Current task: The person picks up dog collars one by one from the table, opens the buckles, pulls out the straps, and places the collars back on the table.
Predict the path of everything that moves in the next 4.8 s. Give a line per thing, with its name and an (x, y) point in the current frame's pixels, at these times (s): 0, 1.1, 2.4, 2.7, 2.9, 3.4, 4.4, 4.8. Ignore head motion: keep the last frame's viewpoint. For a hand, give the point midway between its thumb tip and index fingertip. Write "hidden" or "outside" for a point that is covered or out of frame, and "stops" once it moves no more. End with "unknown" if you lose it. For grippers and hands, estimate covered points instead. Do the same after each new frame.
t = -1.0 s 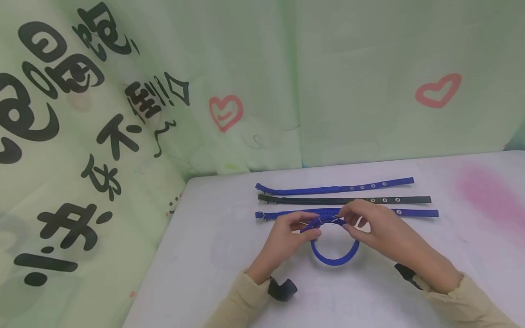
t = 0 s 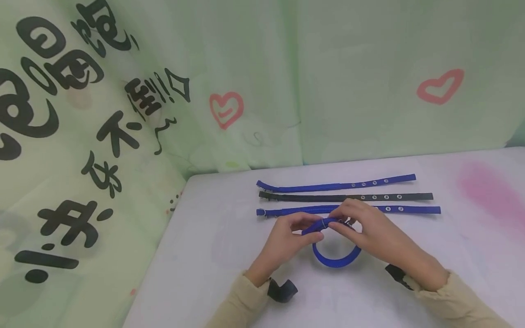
blue dog collar: (338, 263) (336, 263) (335, 263) (335, 268) (334, 267) (329, 258) (326, 257) (321, 255)

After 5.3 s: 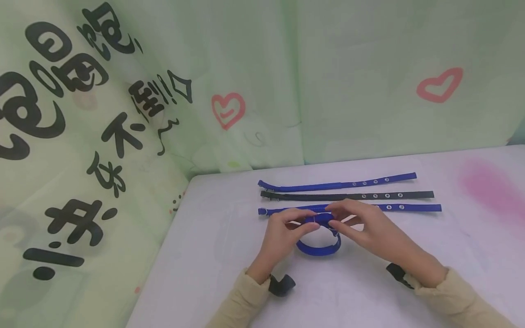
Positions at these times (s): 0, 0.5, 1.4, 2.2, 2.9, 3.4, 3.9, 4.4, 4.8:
blue dog collar: (321, 251) (323, 254) (322, 253) (323, 257) (324, 258) (325, 267) (329, 271) (326, 263) (322, 262)
left hand: (324, 218) (328, 221) (328, 222) (328, 224) (330, 226) (331, 225) (337, 233) (336, 230) (334, 230)
right hand: (333, 219) (336, 220) (333, 221) (341, 211) (342, 221) stops

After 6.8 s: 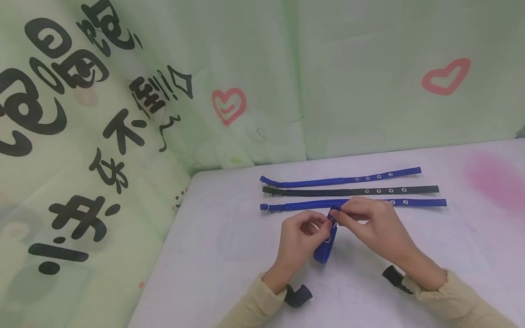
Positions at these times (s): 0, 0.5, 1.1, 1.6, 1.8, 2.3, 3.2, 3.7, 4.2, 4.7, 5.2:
blue dog collar: (322, 256) (317, 259) (316, 259) (322, 258) (326, 258) (329, 246) (334, 247) (335, 244) (334, 241) (338, 246) (339, 251)
left hand: (335, 221) (334, 222) (334, 225) (333, 220) (338, 226) (333, 227) (326, 216) (322, 213) (318, 211) (324, 213) (323, 212)
right hand: (338, 214) (339, 214) (339, 216) (340, 214) (341, 214) (342, 215) (338, 213) (342, 208) (345, 205) (341, 213) (342, 213)

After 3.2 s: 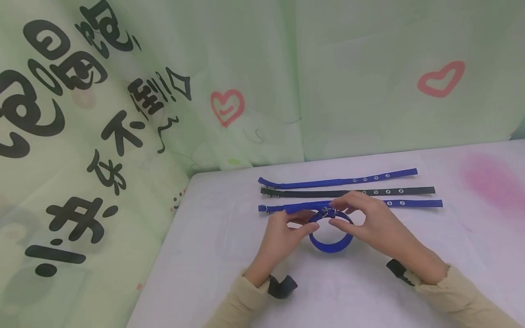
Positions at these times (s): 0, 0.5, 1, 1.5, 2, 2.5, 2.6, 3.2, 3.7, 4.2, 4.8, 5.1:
blue dog collar: (332, 248) (333, 245) (332, 242) (336, 247) (336, 252) (336, 249) (335, 254) (331, 256) (331, 246) (330, 241) (332, 237) (334, 229)
left hand: (324, 217) (320, 214) (316, 212) (322, 214) (321, 213) (317, 212) (319, 213) (318, 212) (311, 208) (303, 202) (297, 203) (291, 205)
right hand: (336, 214) (339, 209) (342, 206) (338, 214) (340, 214) (343, 210) (342, 212) (341, 218) (348, 213) (356, 205) (368, 194) (377, 198)

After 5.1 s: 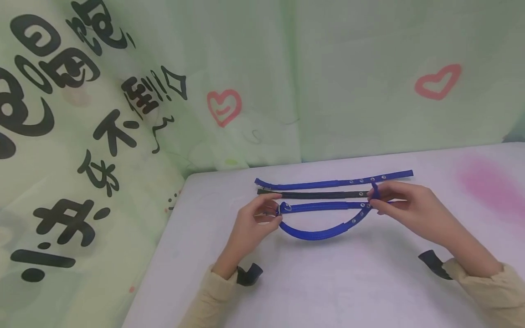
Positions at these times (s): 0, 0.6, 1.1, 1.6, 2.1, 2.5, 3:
left hand: (288, 207) (276, 209) (271, 215) (270, 219) (270, 222) (270, 224) unknown
right hand: (374, 200) (389, 205) (396, 210) (401, 218) (405, 221) (407, 222) unknown

